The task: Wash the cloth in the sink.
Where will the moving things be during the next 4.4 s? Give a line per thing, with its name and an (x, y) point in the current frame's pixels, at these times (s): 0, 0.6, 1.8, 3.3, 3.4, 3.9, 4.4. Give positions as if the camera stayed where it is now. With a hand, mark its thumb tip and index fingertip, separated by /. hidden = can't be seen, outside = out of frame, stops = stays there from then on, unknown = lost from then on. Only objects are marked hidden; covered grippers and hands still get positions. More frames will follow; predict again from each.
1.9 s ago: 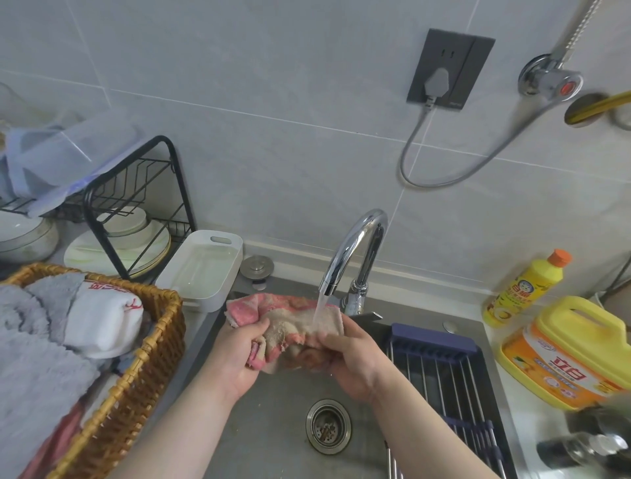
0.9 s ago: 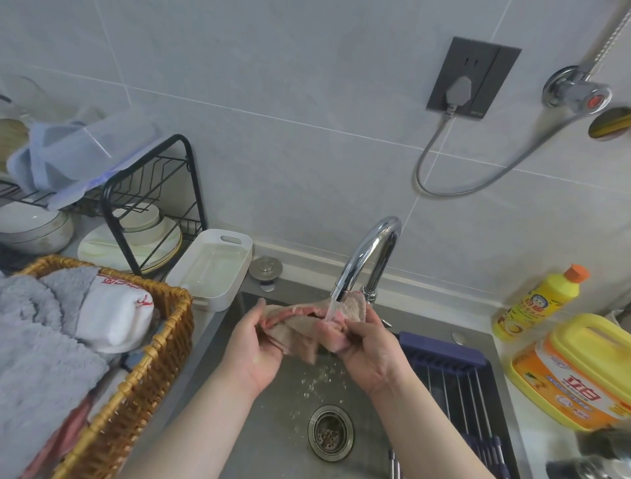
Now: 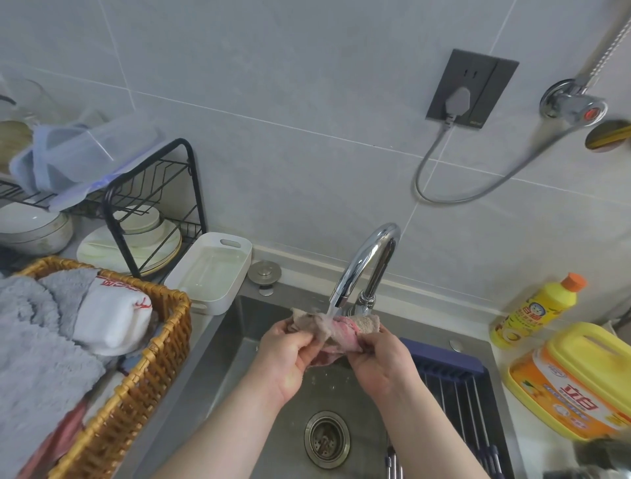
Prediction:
pink and beige striped cloth: (335, 334) (324, 342) (324, 356) (342, 372) (344, 372) (323, 371) (293, 347)
left hand: (315, 334)/(317, 322) (285, 325)/(297, 324) (316, 346)/(319, 346) (324, 340)/(334, 334) (330, 328)/(337, 331) (319, 319)/(320, 333) (264, 319)/(274, 311)
right hand: (353, 341)/(359, 317) (346, 351)/(348, 317) (350, 335)/(336, 340) (355, 370)/(357, 362) (358, 371)/(360, 362) (335, 364)/(328, 347) (326, 343)/(314, 337)

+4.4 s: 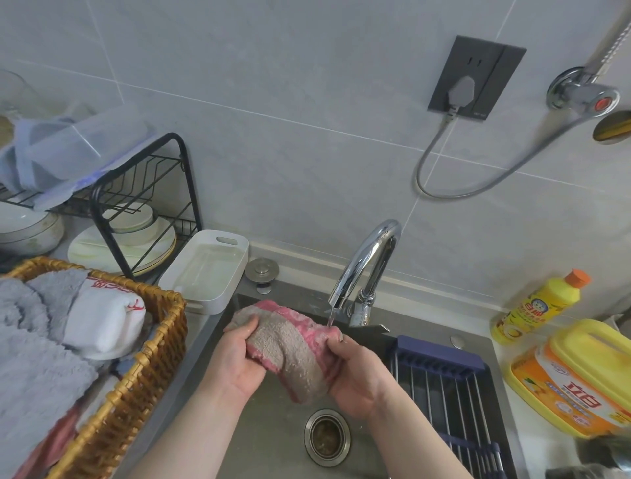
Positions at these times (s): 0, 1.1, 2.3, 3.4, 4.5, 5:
pink and beige striped cloth: (291, 348) (294, 342) (311, 356) (324, 361) (311, 362) (317, 361)
left hand: (262, 319)/(272, 312) (262, 333)/(265, 329) (290, 333)/(298, 341) (295, 319)/(319, 340) (293, 317)/(300, 325) (308, 338)/(309, 332)
right hand: (325, 343)/(313, 338) (307, 338)/(301, 323) (318, 345)/(312, 332) (352, 333)/(343, 321) (319, 317)/(313, 329) (335, 357)/(332, 349)

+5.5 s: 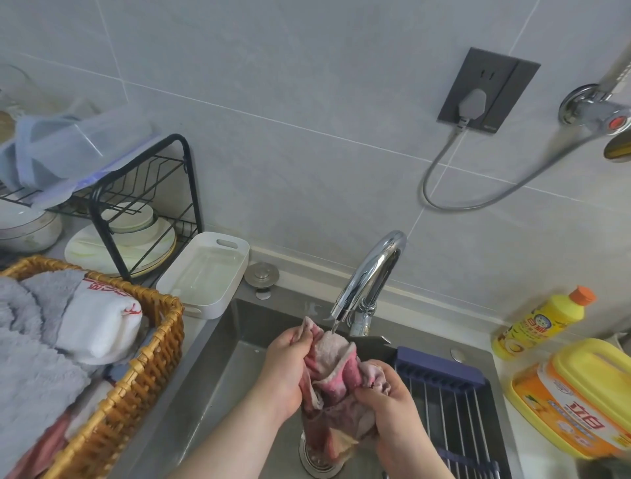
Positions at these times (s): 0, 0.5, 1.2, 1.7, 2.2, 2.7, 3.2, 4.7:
pink and beige striped cloth: (337, 390) (344, 396) (315, 373) (310, 375) (316, 369) (333, 384) (322, 386) (316, 380)
left hand: (313, 329)/(321, 336) (310, 327)/(323, 339) (310, 361)/(339, 369) (305, 341)/(307, 352) (291, 315)/(313, 337) (312, 355)/(308, 348) (311, 357)/(300, 356) (310, 363)/(306, 350)
right hand: (353, 397)/(352, 371) (362, 397)/(360, 366) (351, 366)/(349, 359) (333, 331)/(323, 343) (335, 335)/(317, 350) (357, 375)/(347, 348) (338, 342)/(319, 350) (386, 342)/(380, 341)

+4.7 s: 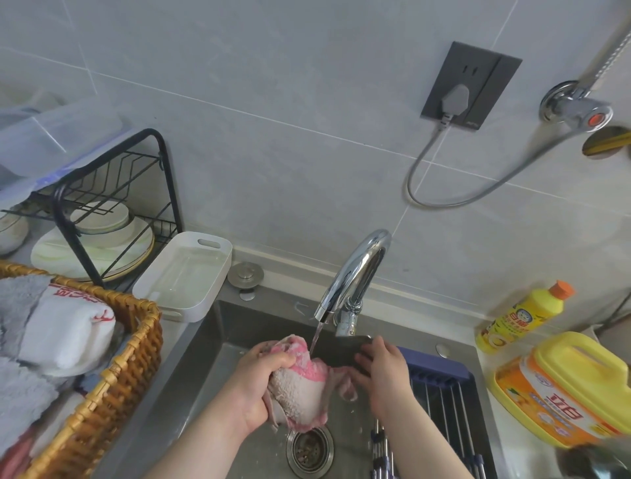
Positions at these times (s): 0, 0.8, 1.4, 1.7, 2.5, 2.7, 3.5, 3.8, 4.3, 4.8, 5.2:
pink and beige striped cloth: (301, 383) (284, 397) (290, 405) (272, 400) (324, 467) (349, 426) (334, 407) (323, 382) (316, 398) (282, 415) (303, 380)
left hand: (295, 366)/(290, 352) (299, 363)/(298, 354) (313, 347)/(311, 344) (237, 366)/(233, 327) outside outside/(365, 442) (320, 458)/(341, 448) (322, 391)/(314, 360) (308, 392)/(318, 378) (282, 465)/(309, 451) (275, 391)/(280, 361)
right hand: (372, 341)/(366, 341) (302, 375)/(315, 348) (249, 477)/(249, 447) (295, 450)/(299, 405) outside/(325, 392) (388, 446)/(358, 366) (352, 383)/(338, 383) (346, 365)/(334, 341) (339, 377)/(335, 381) (314, 369)/(301, 356) (328, 361)/(316, 349)

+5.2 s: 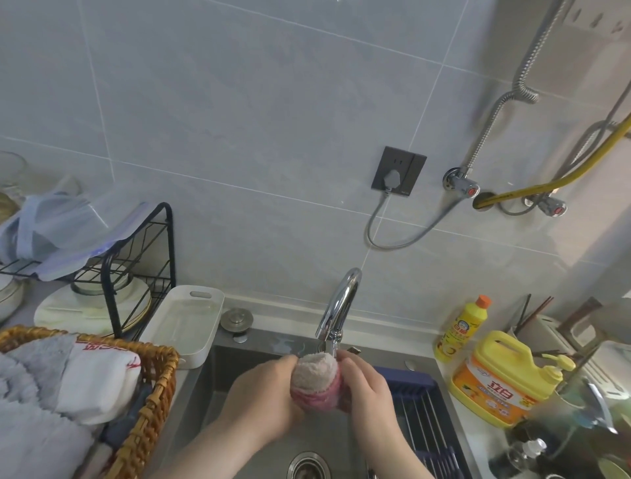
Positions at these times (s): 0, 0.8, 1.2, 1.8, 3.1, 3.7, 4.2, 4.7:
pink and beige striped cloth: (317, 382) (318, 402) (316, 385) (319, 395) (304, 400) (355, 432) outside outside
left hand: (296, 396)/(296, 373) (311, 439)/(320, 432) (316, 408)/(311, 407) (315, 391)/(311, 390) (295, 436)/(291, 421) (361, 455)/(345, 429) (501, 423)/(489, 445) outside
right hand: (336, 362)/(322, 359) (332, 374)/(327, 380) (323, 367)/(313, 359) (330, 370)/(326, 376) (357, 368)/(353, 355) (366, 442)/(350, 410) outside outside

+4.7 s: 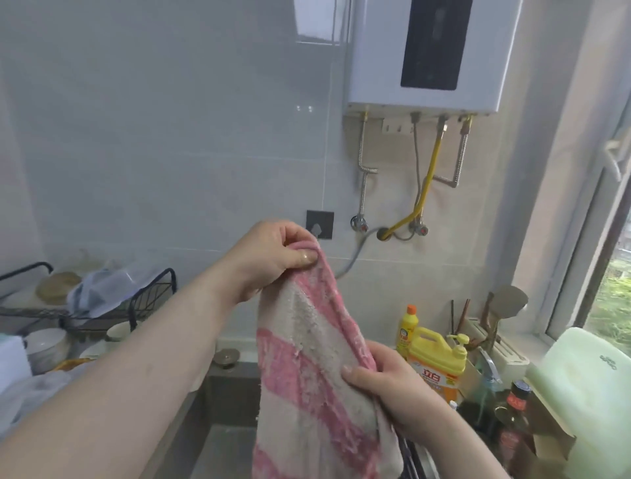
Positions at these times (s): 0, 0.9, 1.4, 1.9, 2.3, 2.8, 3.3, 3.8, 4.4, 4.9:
pink and beige striped cloth: (315, 375) (322, 320) (337, 320) (341, 321) (347, 317) (345, 324) (347, 280) (334, 251) (373, 256) (384, 259)
left hand: (315, 259)/(319, 252) (323, 159)/(326, 155) (305, 157)/(304, 152) (289, 399)/(291, 392) (289, 300)/(310, 298) (279, 306)/(295, 298) (252, 266)/(279, 246) (265, 209)/(260, 210) (321, 133)/(361, 196) (349, 218)/(337, 200)
right hand: (336, 374)/(332, 359) (354, 389)/(338, 377) (374, 366)/(356, 335) (336, 277)/(326, 250) (371, 237)/(368, 204) (399, 266)/(385, 239) (416, 239)/(404, 233) (429, 207)/(432, 226) (386, 158)/(354, 190) (400, 204)/(370, 188)

